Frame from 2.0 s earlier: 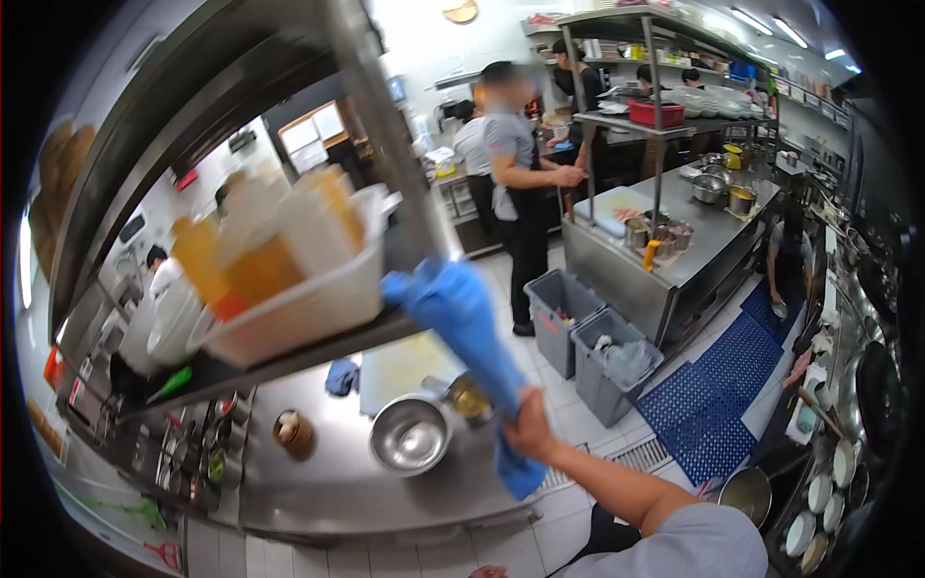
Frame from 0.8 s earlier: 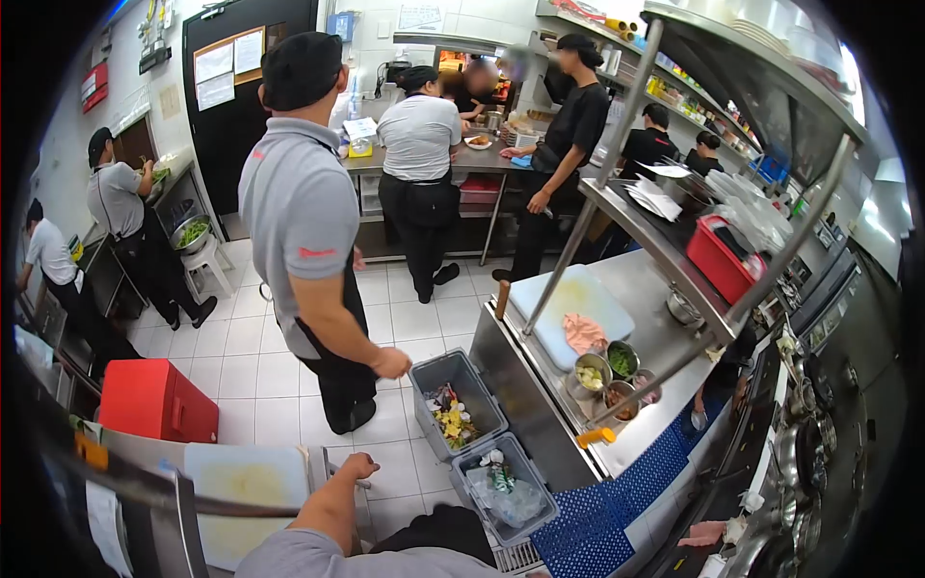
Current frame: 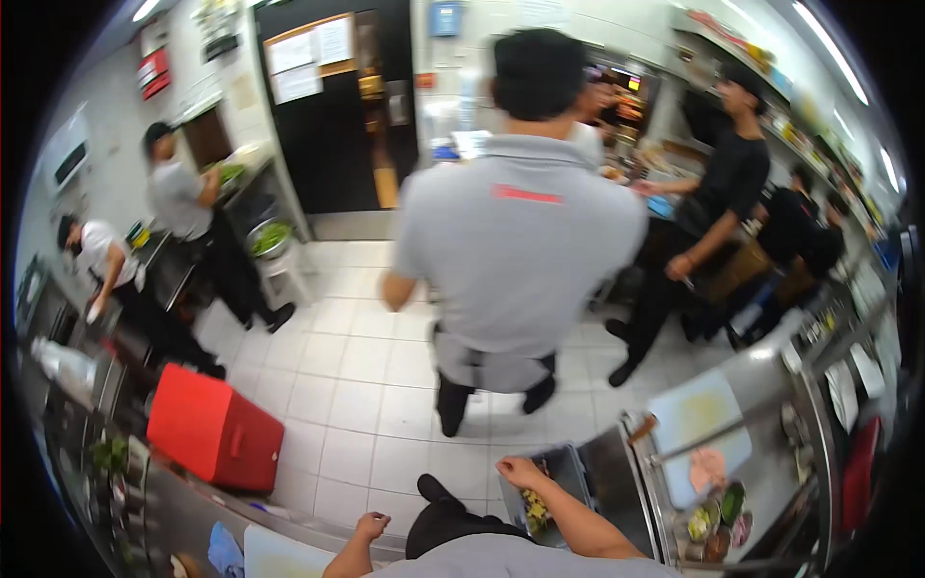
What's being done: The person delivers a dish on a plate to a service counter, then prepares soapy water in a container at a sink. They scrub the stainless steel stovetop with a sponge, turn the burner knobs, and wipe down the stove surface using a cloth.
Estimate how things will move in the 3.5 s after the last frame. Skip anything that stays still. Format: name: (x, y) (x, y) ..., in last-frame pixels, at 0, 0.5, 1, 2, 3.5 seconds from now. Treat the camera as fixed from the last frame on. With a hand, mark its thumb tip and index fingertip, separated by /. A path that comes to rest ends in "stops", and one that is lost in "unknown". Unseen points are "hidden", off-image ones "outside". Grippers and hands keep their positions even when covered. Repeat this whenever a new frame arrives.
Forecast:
left hand: (391, 518)/(386, 520) (300, 465)/(297, 468) (216, 531)/(210, 538) (198, 520)/(203, 540) (213, 454)/(228, 459)
right hand: (500, 468)/(503, 466) (473, 418)/(480, 421) (253, 412)/(258, 411) (170, 479)/(176, 483) (166, 427)/(169, 437)

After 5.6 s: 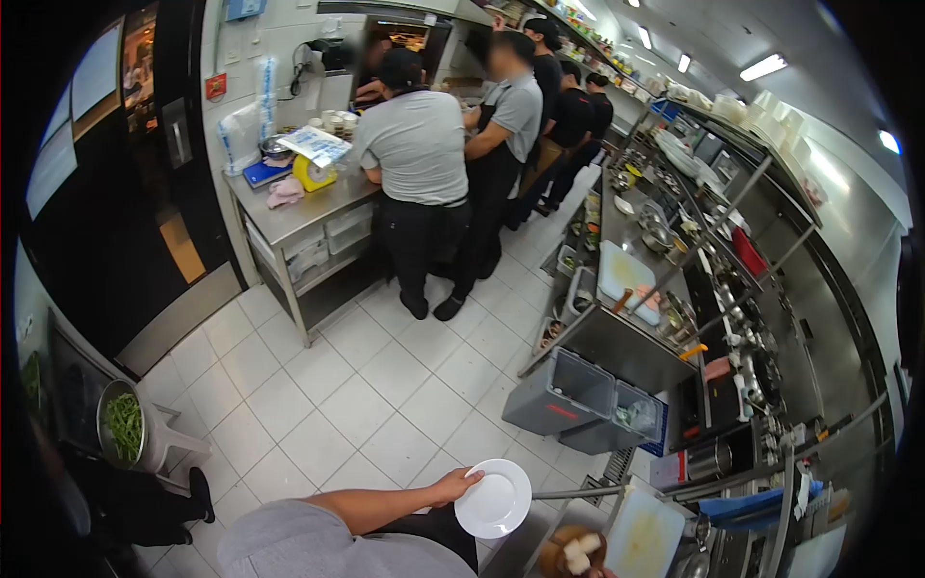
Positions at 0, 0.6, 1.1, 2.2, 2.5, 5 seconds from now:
bamboo steamer with dumplings: (572, 555) (399, 366) (368, 298) (477, 176) (452, 184) (436, 102)
round white plate: (491, 499) (392, 365) (371, 285) (480, 158) (461, 168) (440, 99)
left hand: (477, 466)/(483, 470) (361, 356)/(370, 360) (341, 282)/(350, 283) (438, 159)/(454, 169) (436, 157)/(441, 166) unknown
right hand: (584, 554)/(587, 552) (427, 352)/(431, 347) (404, 251)/(403, 254) (510, 148)/(498, 151) (488, 153)/(476, 157) unknown

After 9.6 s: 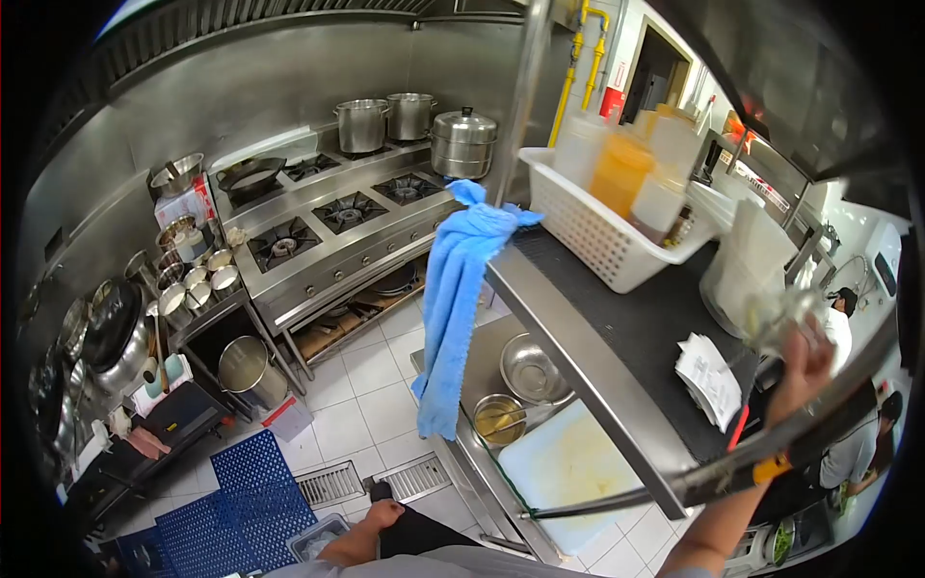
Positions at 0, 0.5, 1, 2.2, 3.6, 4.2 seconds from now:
clear drinking glass: (781, 321) hidden hidden (507, 323) hidden hidden

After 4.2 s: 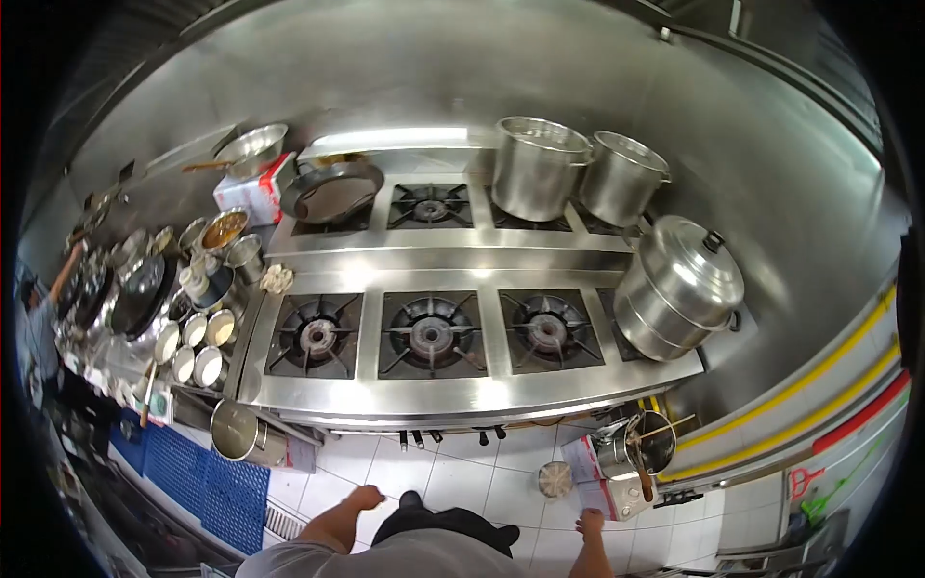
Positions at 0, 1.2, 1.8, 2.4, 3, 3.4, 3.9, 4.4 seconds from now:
left hand: (387, 500)/(379, 498) (309, 494)/(311, 492) (326, 515)/(323, 514) (432, 481)/(426, 479) (583, 545)/(582, 544) (648, 564)/(648, 560) (744, 523)/(741, 520) (741, 506)/(736, 503)
right hand: (583, 511)/(583, 509) (332, 423)/(342, 423) (513, 531)/(522, 538) (541, 567)/(542, 568) outside outside (713, 553)/(708, 556) (765, 523)/(761, 528)

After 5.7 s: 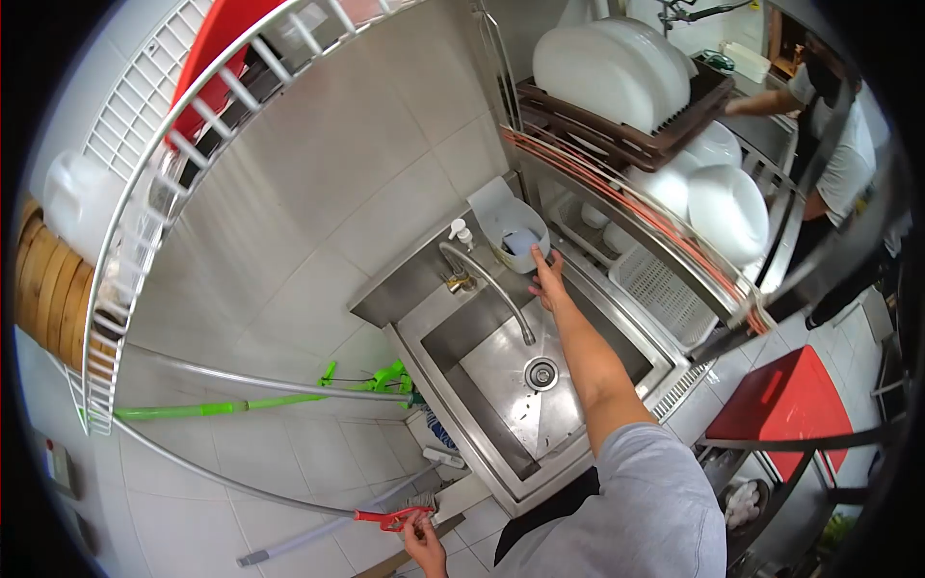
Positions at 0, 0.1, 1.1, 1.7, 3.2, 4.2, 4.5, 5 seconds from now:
translucent plastic container: (513, 231) (513, 230) (549, 372) (528, 381) (518, 385) (565, 365) (557, 360) (526, 366)
blue sponge with scouring pads: (520, 241) (519, 240) (560, 375) (545, 367) (546, 370) (472, 401) (468, 403) (458, 412)
left hand: (424, 521)/(416, 516) (422, 506)/(413, 499) (449, 279)/(449, 285) (540, 373)/(527, 360) (554, 387)/(545, 357) (490, 409)/(476, 397) (489, 409)/(473, 399) (479, 419)/(460, 409)
right hand: (535, 248)/(553, 255) (532, 242)/(550, 249) (573, 374)/(591, 366) (559, 374)/(564, 348) (541, 369)/(544, 337) (574, 399)/(553, 364) (562, 378)/(583, 337) (552, 364)/(569, 340)

